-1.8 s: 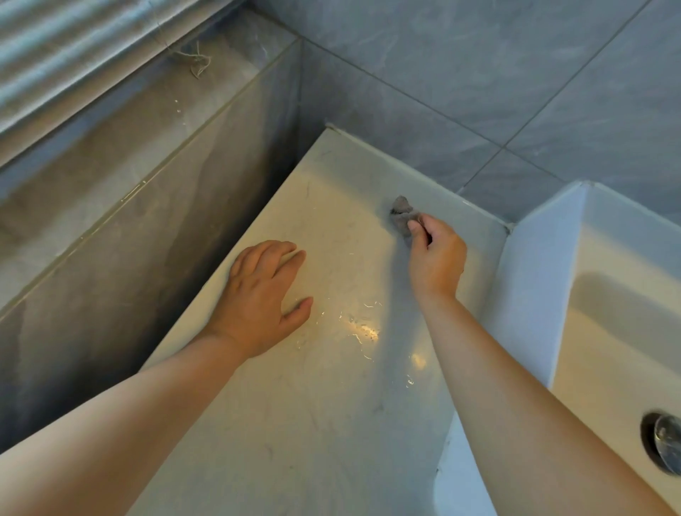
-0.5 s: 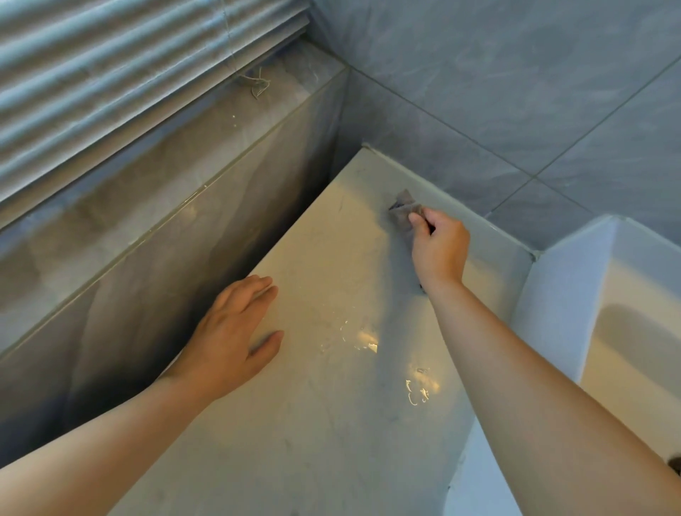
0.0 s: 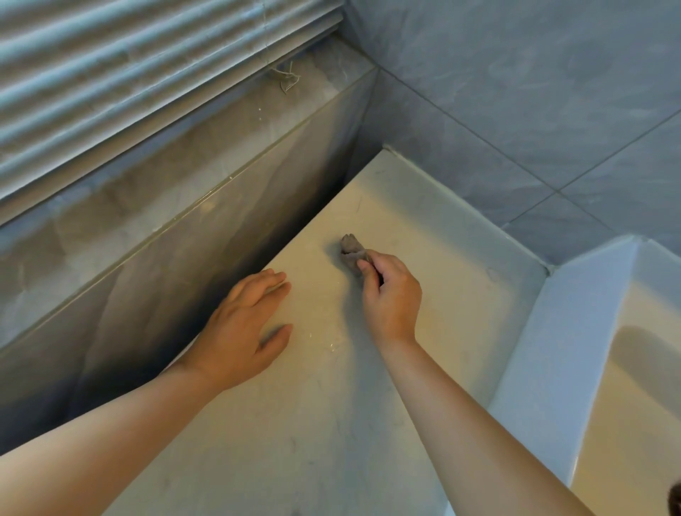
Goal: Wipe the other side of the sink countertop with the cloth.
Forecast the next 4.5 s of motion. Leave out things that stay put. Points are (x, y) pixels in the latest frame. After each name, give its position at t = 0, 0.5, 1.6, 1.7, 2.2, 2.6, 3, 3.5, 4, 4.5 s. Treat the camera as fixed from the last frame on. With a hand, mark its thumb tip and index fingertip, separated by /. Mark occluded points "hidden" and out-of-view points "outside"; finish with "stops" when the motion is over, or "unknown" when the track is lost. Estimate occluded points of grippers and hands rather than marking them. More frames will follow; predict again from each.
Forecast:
gray cleaning cloth: (354, 254) (390, 193) (278, 275) (301, 254) (296, 230) (261, 289) (304, 262) (349, 255) (305, 323) (412, 290)
left hand: (290, 324)/(286, 286) (259, 330)/(254, 280) (233, 354)/(225, 299) (233, 354)/(225, 299) (235, 358)/(224, 301) (237, 362)/(221, 302) (237, 365)/(222, 302) (239, 367)/(222, 304) (244, 399)/(249, 355) (253, 419)/(248, 367)
right hand: (364, 262)/(356, 254) (398, 194)/(396, 209) (290, 270)/(280, 270) (313, 249)/(302, 246) (303, 231)/(299, 227) (273, 289)/(268, 287) (319, 263)/(311, 267) (360, 262)/(349, 256) (320, 331)/(310, 327) (426, 290)/(416, 301)

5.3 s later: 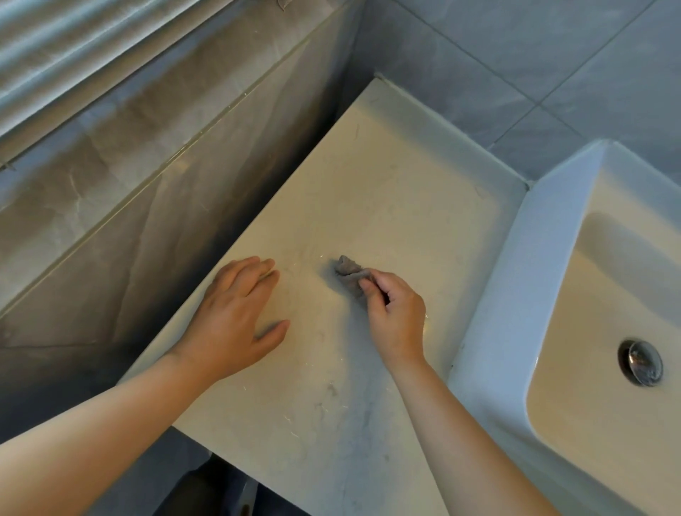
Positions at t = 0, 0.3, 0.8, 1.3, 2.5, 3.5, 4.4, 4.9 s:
gray cleaning cloth: (352, 277) (437, 246) (441, 264) (387, 315) (368, 327) (400, 349) (417, 413) (403, 480)
left hand: (288, 321)/(271, 279) (287, 323)/(270, 279) (287, 326)/(270, 280) (286, 327)/(269, 278) (281, 335)/(268, 276) (285, 395)/(279, 333) (276, 448)/(272, 373) (268, 453)/(268, 384)
right hand: (366, 281)/(355, 277) (451, 251)/(440, 256) (453, 273)/(446, 276) (402, 326)/(392, 324) (376, 344)/(367, 342) (404, 361)/(392, 366) (421, 425)/(410, 417) (423, 474)/(404, 476)

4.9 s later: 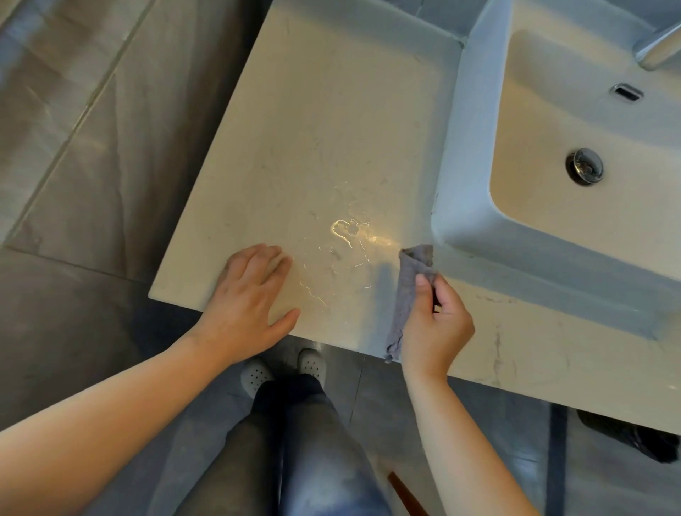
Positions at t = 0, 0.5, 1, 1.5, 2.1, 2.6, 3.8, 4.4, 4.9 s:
gray cleaning cloth: (410, 289) (407, 304) (354, 285) (411, 250) (351, 205) (403, 302) (364, 244) (321, 214) (367, 201)
left hand: (297, 310)/(279, 268) (298, 312)/(281, 268) (284, 294)/(279, 256) (264, 286)/(253, 251) (263, 289)/(253, 254) (267, 292)/(252, 255) (228, 284)/(207, 250) stops
right hand: (424, 279)/(409, 286) (412, 304)/(404, 303) (353, 290)/(349, 286) (421, 233)/(426, 260) (355, 206)/(348, 211) (415, 292)/(407, 290) (377, 230)/(369, 227) (323, 220)/(322, 217) (375, 182)/(369, 193)

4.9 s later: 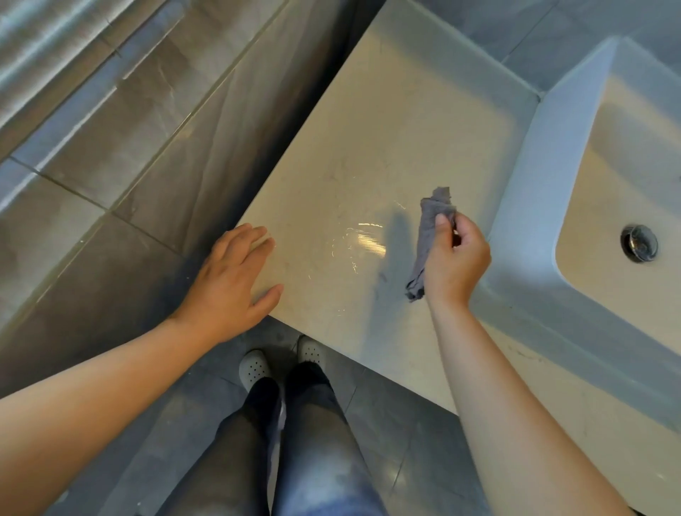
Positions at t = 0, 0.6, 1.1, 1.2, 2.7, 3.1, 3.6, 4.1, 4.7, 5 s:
gray cleaning cloth: (431, 234) (376, 193) (420, 285) (429, 263) (393, 211) (400, 196) (385, 171) (346, 204) (318, 151) (257, 160)
left hand: (281, 286)/(267, 246) (284, 284)/(267, 248) (285, 271)/(270, 236) (287, 272)/(270, 237) (288, 278)/(269, 241) (284, 282)/(267, 248) (285, 282)/(268, 248) (281, 279)/(265, 248) (251, 295)/(236, 252) (251, 298)/(236, 252)
right hand: (443, 218)/(436, 227) (381, 199)/(376, 197) (424, 255)/(422, 265) (444, 250)/(449, 237) (399, 221)/(396, 232) (416, 184)/(414, 201) (391, 181)/(391, 188) (360, 188)/(359, 200) (323, 158)/(324, 158) (260, 164)/(261, 160)

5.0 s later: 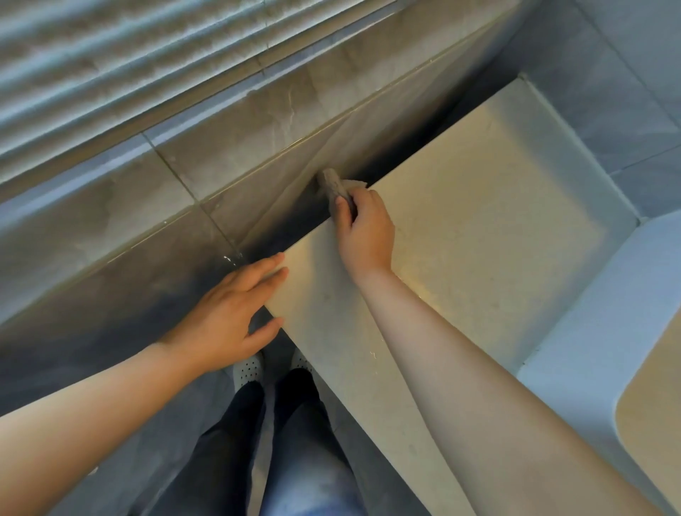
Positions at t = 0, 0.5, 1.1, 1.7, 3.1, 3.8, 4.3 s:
gray cleaning cloth: (337, 191) (440, 275) (325, 225) (450, 325) (261, 272) (430, 376) (367, 328)
left hand: (283, 320)/(286, 269) (285, 322)/(287, 268) (248, 331)/(256, 279) (253, 346)/(261, 287) (188, 377)/(186, 327) (203, 387)/(207, 343) (192, 385)/(194, 344)
right hand: (339, 197)/(341, 192) (455, 273)/(447, 282) (324, 235)/(324, 235) (465, 328)/(461, 325) (265, 270)/(266, 263) (443, 385)/(441, 378) (371, 337)/(373, 329)

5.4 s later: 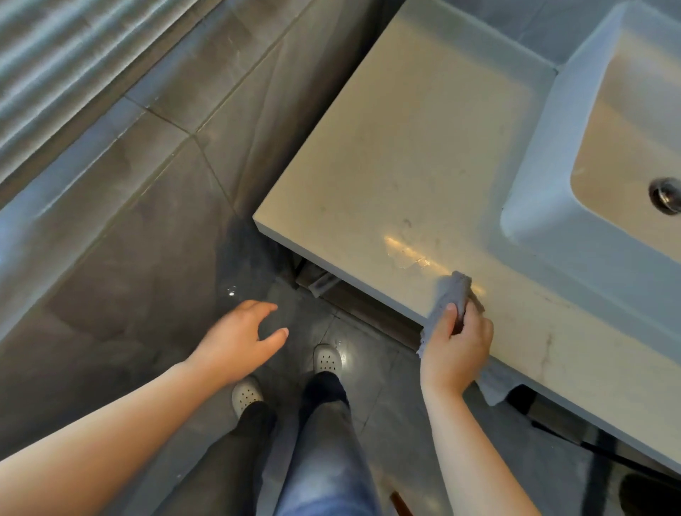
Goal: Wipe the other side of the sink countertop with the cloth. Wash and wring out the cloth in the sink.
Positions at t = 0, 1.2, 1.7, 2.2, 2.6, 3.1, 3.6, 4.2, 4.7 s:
gray cleaning cloth: (448, 304) (216, 243) (372, 300) outside outside outside outside outside outside
left hand: (288, 326)/(277, 301) (181, 344)/(169, 324) (212, 304)/(217, 274) outside outside outside outside outside outside
right hand: (456, 308)/(454, 305) (220, 235)/(221, 237) (366, 267)/(365, 272) outside outside outside outside outside outside

